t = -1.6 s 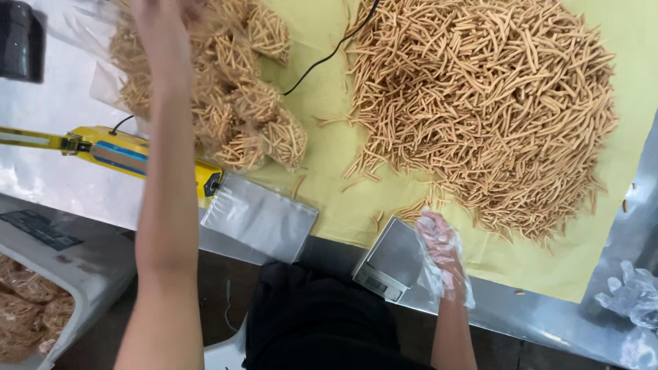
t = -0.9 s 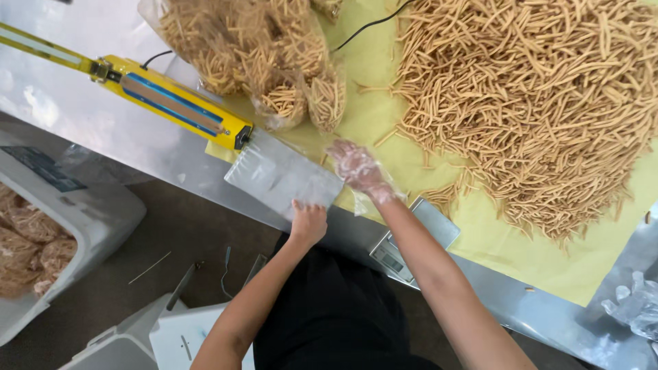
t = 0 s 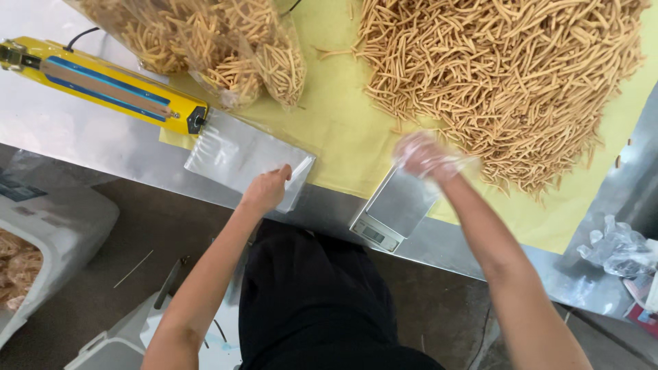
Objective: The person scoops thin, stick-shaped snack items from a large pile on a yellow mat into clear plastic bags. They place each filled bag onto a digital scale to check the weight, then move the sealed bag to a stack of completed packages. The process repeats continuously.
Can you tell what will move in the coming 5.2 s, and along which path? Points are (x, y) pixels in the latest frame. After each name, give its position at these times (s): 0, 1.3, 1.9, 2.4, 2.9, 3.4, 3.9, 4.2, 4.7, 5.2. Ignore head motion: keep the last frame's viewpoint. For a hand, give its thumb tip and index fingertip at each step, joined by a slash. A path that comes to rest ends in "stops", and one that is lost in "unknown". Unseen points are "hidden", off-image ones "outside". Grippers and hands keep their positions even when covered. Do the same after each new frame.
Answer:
clear plastic bag: (252, 159) (256, 158) (284, 114) (391, 46) (407, 65) (451, 58) (441, 57) (445, 42) (453, 51) (452, 52)
handful of snack sticks: hidden hidden hidden (448, 103) (476, 105) (494, 92) (455, 69) hidden hidden hidden
left hand: (283, 182)/(286, 176) (279, 160)/(279, 161) (307, 150)/(310, 148) (371, 110)/(384, 75) (415, 115)/(423, 81) (452, 124)/(454, 58) (421, 115)/(420, 54) (414, 100)/(414, 33) (409, 103)/(416, 37) (406, 104)/(408, 48)
right hand: (407, 144)/(401, 144) (407, 138)/(392, 132) (410, 75)/(391, 49) (454, 93)/(436, 70) (510, 116)/(496, 92) (557, 100)/(539, 69) (500, 89)/(479, 46) (509, 90)/(489, 54) (461, 168)/(442, 161) (467, 92)/(447, 73)

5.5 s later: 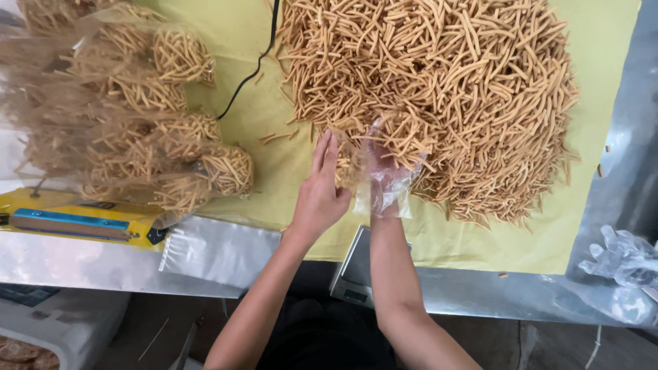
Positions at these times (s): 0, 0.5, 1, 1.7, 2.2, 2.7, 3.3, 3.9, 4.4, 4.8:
clear plastic bag: (344, 162) (342, 165) (331, 188) (312, 181) (332, 197) (337, 219) (410, 306) (413, 306) (428, 324) (422, 323)
handful of snack sticks: (401, 139) (386, 162) hidden hidden hidden hidden hidden hidden hidden hidden
small handful of snack sticks: hidden hidden hidden (367, 145) (400, 176) hidden hidden hidden hidden hidden
left hand: (341, 189)/(330, 131) (346, 189)/(335, 133) (321, 211)/(304, 152) (303, 203)/(316, 157) (324, 210)/(331, 167) (338, 233)/(334, 192) (405, 310)/(427, 280) (400, 315)/(421, 285) (409, 331)/(422, 315) (377, 311)/(379, 301)
right hand: (426, 141)/(405, 118) (415, 164)/(413, 137) (438, 181)/(421, 170) (355, 149)/(360, 143) (373, 188)/(402, 168) (453, 240)/(458, 231) (467, 279)/(470, 277) (459, 264)/(462, 260) (461, 247)/(465, 243) (499, 321)/(502, 315)

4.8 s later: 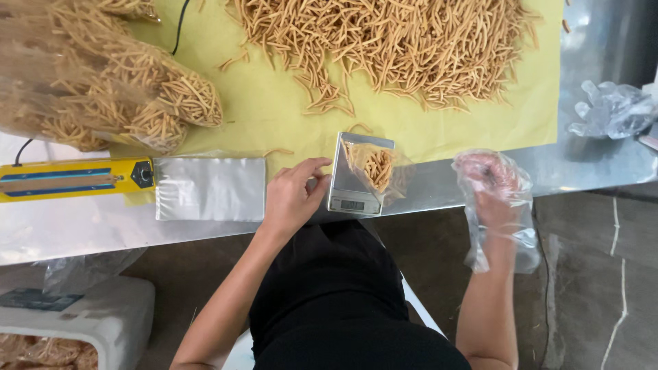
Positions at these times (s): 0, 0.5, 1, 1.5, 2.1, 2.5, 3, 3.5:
clear plastic bag: (374, 168) (374, 168) (374, 168) (374, 168) (374, 168) (374, 168) (390, 171) (288, 104)
a few snack sticks: hidden hidden (389, 160) (423, 165) (457, 51) (457, 25) hidden hidden
left hand: (330, 179)/(328, 167) (325, 190)/(326, 178) (320, 191)/(321, 181) (313, 189)/(314, 178) (305, 193)/(305, 182) (319, 187)/(319, 176) (410, 153)/(411, 152) (259, 84)/(298, 68)
right hand: (468, 172)/(467, 163) (392, 176)/(393, 171) (387, 160)/(390, 155) (436, 159)/(430, 151) (473, 54)/(473, 47) (472, 31)/(473, 24) (498, 122)/(506, 107) (443, 148)/(444, 127)

